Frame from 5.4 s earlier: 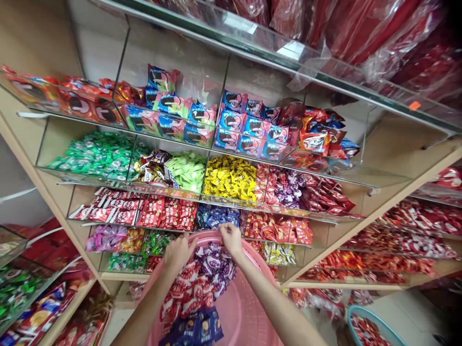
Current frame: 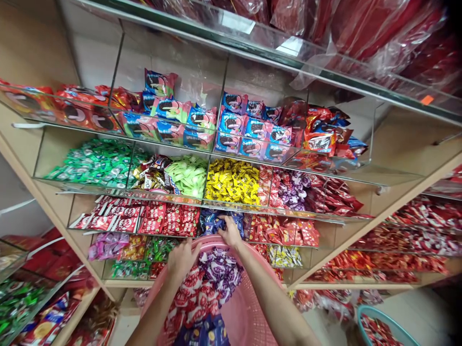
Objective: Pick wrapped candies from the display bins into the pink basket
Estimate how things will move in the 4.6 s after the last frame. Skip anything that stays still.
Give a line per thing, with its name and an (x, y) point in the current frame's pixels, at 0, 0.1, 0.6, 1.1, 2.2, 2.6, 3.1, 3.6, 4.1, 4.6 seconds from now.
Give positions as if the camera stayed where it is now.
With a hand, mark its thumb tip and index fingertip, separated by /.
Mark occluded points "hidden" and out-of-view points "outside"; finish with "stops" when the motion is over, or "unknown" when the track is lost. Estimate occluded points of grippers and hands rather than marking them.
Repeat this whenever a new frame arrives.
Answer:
pink plastic basket: (215, 307) (215, 307) (215, 307) (218, 316) (222, 326) (220, 324) (218, 317) (221, 327) (223, 330) (223, 332)
blue wrapped candy: hidden hidden (220, 227) (222, 242) hidden hidden hidden hidden hidden hidden
blue wrapped candy: hidden hidden hidden hidden hidden hidden (206, 227) (211, 259) (216, 332) (216, 338)
right hand: (220, 230)/(218, 218) (221, 230)/(218, 219) (224, 221)/(222, 222) (231, 236)/(228, 234) unknown

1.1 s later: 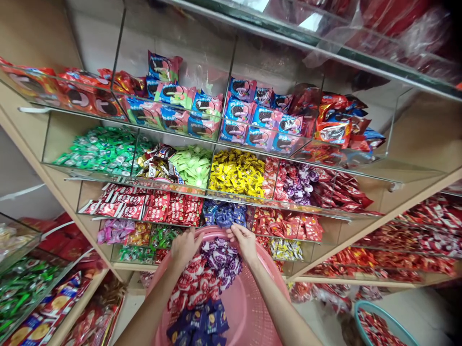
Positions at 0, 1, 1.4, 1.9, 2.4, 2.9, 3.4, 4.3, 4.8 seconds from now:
pink plastic basket: (218, 300) (222, 309) (220, 307) (218, 300) (221, 309) (222, 312) (222, 314) (220, 301) (221, 293)
blue wrapped candy: hidden hidden hidden (209, 217) (212, 247) (216, 313) (216, 319) hidden hidden

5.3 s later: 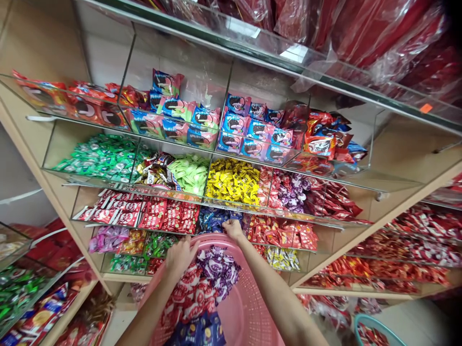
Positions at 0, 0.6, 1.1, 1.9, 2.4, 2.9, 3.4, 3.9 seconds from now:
pink plastic basket: (217, 305) (218, 323) (219, 324) (218, 325) (219, 314) (218, 315) (218, 326) (218, 328)
blue wrapped candy: (219, 227) (211, 278) (214, 305) (204, 332) hidden hidden hidden hidden
blue wrapped candy: hidden hidden hidden hidden hidden (222, 223) (220, 251) (184, 310)
right hand: (222, 221)/(224, 227) (223, 279)/(223, 280) (226, 307)/(227, 308) (207, 320)/(202, 323) (229, 225)/(224, 222) (227, 225)/(223, 226) (226, 243)/(225, 246) (192, 302)/(193, 306)

